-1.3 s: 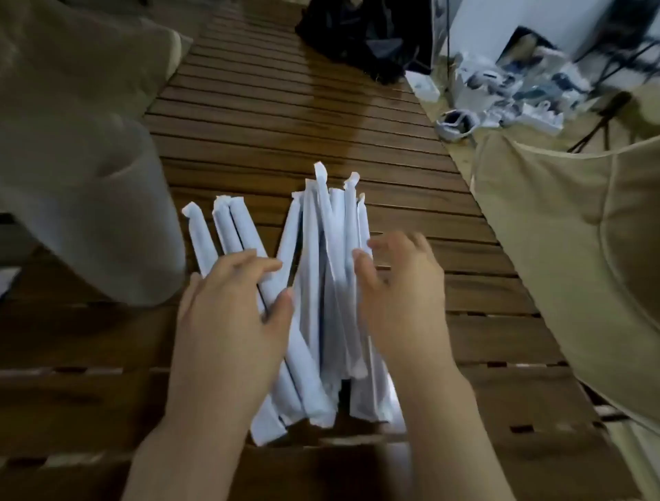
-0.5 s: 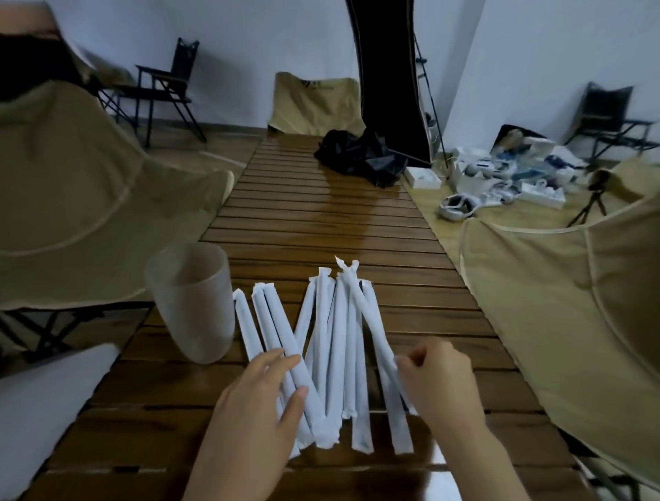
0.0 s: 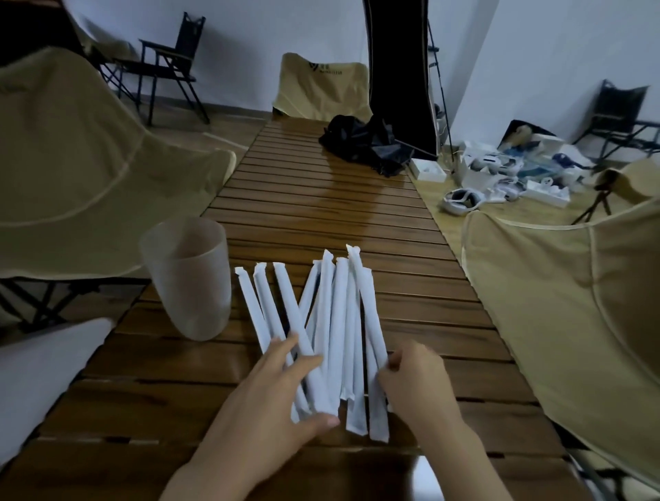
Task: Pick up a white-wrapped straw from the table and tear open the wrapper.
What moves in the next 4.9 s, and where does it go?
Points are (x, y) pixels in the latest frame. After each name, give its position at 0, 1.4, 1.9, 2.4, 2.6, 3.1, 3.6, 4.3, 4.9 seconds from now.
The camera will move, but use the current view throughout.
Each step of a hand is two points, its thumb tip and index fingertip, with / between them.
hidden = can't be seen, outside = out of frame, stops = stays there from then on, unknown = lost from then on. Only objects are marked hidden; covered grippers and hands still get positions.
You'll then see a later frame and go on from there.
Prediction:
black straw in white paper wrapper: (370, 315) (266, 368) (232, 337) (230, 336) (237, 348) (229, 364) (219, 353) (218, 375) (213, 385)
white paper-wrapped straw: (264, 336) (240, 344) stops
left hand: (346, 412)/(330, 339) (329, 367)/(326, 349) (317, 350)/(319, 346) (316, 336)/(315, 337) (317, 340)/(322, 333) (309, 337)/(313, 341) (303, 336)/(306, 341) (313, 340)/(316, 345) (309, 335)/(310, 343)
right hand: (386, 367)/(390, 371) (360, 341)/(350, 338) (332, 346)/(329, 343) (356, 334)/(348, 344) (344, 334)/(337, 343) (349, 336)/(335, 352) (333, 339)/(323, 353) (348, 333)/(334, 343) (360, 321)/(355, 333)

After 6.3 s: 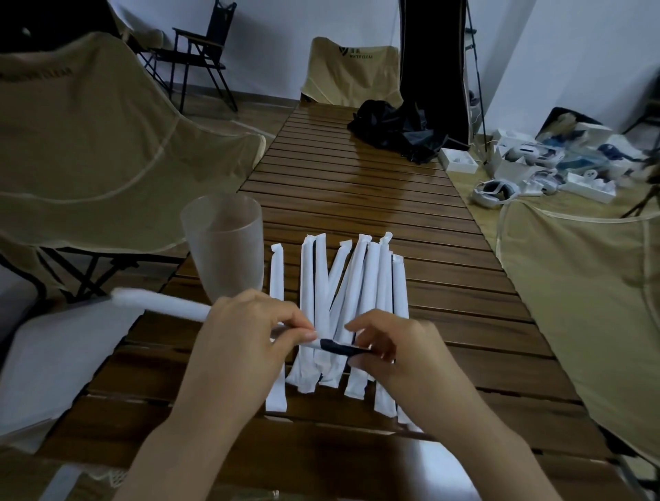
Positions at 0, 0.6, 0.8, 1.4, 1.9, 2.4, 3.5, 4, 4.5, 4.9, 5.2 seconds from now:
black straw in white paper wrapper: (247, 324) (255, 329) (269, 326) (234, 331) (244, 328) (269, 334) (279, 339) (277, 343) (270, 349) (285, 336) (261, 340)
white paper scrap: hidden (360, 339) (366, 339) (429, 345) hidden hidden hidden hidden hidden hidden (438, 360)
left hand: (318, 330)/(317, 330) (323, 348)/(329, 338) (338, 354)/(339, 342) (313, 336)/(322, 326) (315, 333)/(327, 326) (328, 335)/(328, 327) (343, 317)/(347, 325) (333, 310)/(336, 313) (313, 306)/(315, 308) (328, 316)/(333, 316) (316, 323)/(317, 322)
right hand: (350, 354)/(340, 328) (363, 336)/(359, 343) (372, 328)/(373, 340) (440, 329)/(443, 324) (343, 346)/(341, 330) (350, 338)/(346, 334) (367, 329)/(353, 332) (374, 320)/(352, 323) (355, 343)/(343, 345) (390, 341)/(369, 337) (422, 329)/(417, 331)

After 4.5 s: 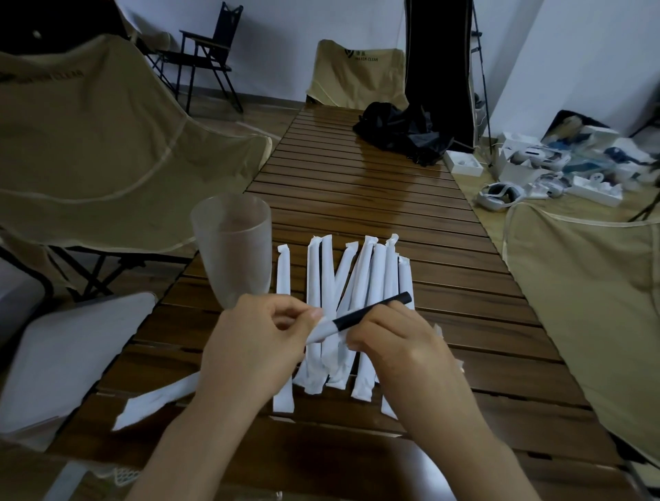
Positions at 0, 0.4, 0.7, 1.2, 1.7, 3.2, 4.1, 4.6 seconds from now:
black straw in white paper wrapper: (278, 349) (294, 336) (269, 340) (280, 348) (303, 346) (339, 347) (328, 336) (346, 342)
white paper scrap: hidden hidden (425, 336) (431, 333) (438, 329) hidden hidden hidden
left hand: (321, 306)/(323, 309) (337, 317)/(341, 317) (325, 324)/(325, 323) (341, 344)/(340, 332) (352, 349)/(340, 321) (344, 318)/(348, 320) (364, 318)/(360, 335) (379, 351)/(371, 335)
right hand: (363, 344)/(351, 346) (398, 343)/(377, 338) (430, 331)/(424, 333) (365, 332)/(357, 312) (349, 351)/(342, 343) (382, 327)/(359, 334) (383, 332)/(371, 340) (380, 313)/(375, 321)

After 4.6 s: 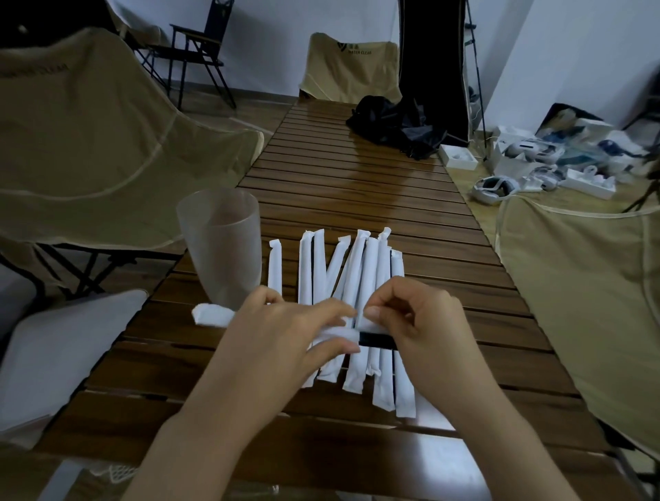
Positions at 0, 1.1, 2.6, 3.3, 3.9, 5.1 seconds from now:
black straw in white paper wrapper: (335, 335) (329, 331) (326, 336) (332, 328) (348, 337) (359, 342)
left hand: (367, 343)/(360, 327) (340, 323)/(340, 321) (335, 340)/(334, 324) (341, 307)/(339, 319) (358, 324)/(349, 327) (346, 333)/(342, 333)
right hand: (369, 305)/(364, 313) (366, 314)/(359, 321) (336, 333)/(328, 329) (361, 322)/(350, 333) (362, 321)/(356, 333) (359, 312)/(356, 320)

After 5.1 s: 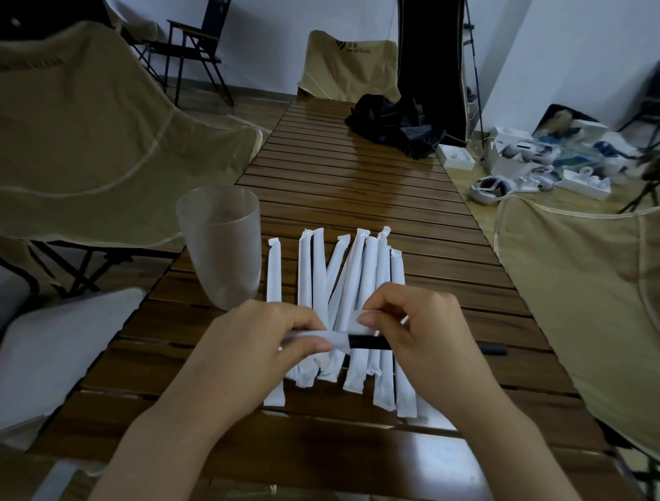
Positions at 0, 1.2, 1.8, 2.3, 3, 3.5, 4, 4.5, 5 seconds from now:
black straw in white paper wrapper: (361, 342) (355, 339) (350, 340) (366, 351) (366, 341) (369, 338) (388, 338) (387, 336) (411, 352)
white paper scrap: (361, 322) (421, 306) hidden hidden hidden hidden hidden hidden hidden
white paper scrap: hidden hidden hidden hidden hidden hidden hidden (355, 319) (376, 323)
left hand: (347, 332)/(343, 332) (330, 340)/(326, 329) (335, 339)/(334, 327) (330, 335)/(337, 336) (341, 333)/(336, 325) (343, 319)/(334, 330) (359, 323)/(357, 329) (352, 333)/(344, 338) (352, 328)/(345, 330)
right hand: (360, 311)/(357, 320) (433, 297)/(431, 309) (336, 338)/(325, 327) (354, 328)/(338, 337) (344, 320)/(339, 326) (358, 309)/(350, 325) (377, 300)/(370, 313) (355, 299)/(347, 307) (376, 305)/(375, 313)

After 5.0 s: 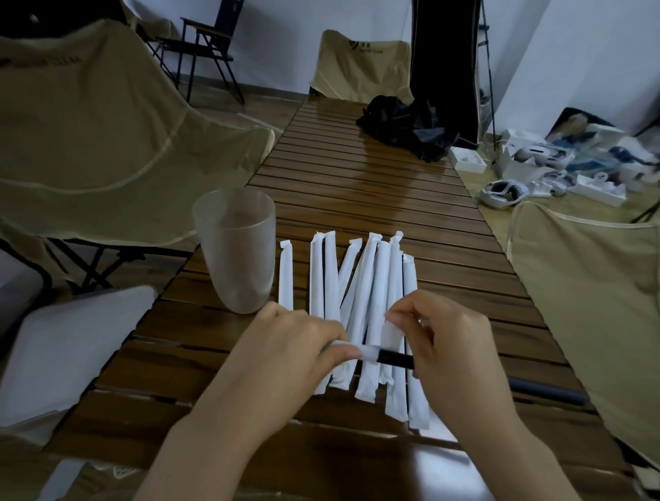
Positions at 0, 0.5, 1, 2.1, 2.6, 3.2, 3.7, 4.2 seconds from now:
black straw in white paper wrapper: (428, 365) (395, 348) (385, 350) (411, 365) (420, 360) (432, 361) (427, 360) (422, 354)
white paper scrap: (392, 333) (420, 328) hidden hidden hidden hidden hidden hidden
white paper scrap: hidden hidden hidden hidden (379, 334) (382, 330) (382, 326) (397, 318)
left hand: (369, 338)/(360, 339) (355, 343)/(350, 334) (357, 344)/(361, 340) (355, 339)/(359, 347) (375, 344)/(374, 317) (366, 341)/(366, 346) (370, 348)/(374, 349) (370, 334)/(362, 335)
right hand: (392, 314)/(391, 323) (424, 312)/(419, 315) (401, 320)/(391, 309) (381, 328)/(372, 340) (389, 321)/(381, 329) (389, 309)/(385, 318) (396, 308)/(388, 314) (414, 299)/(407, 305)

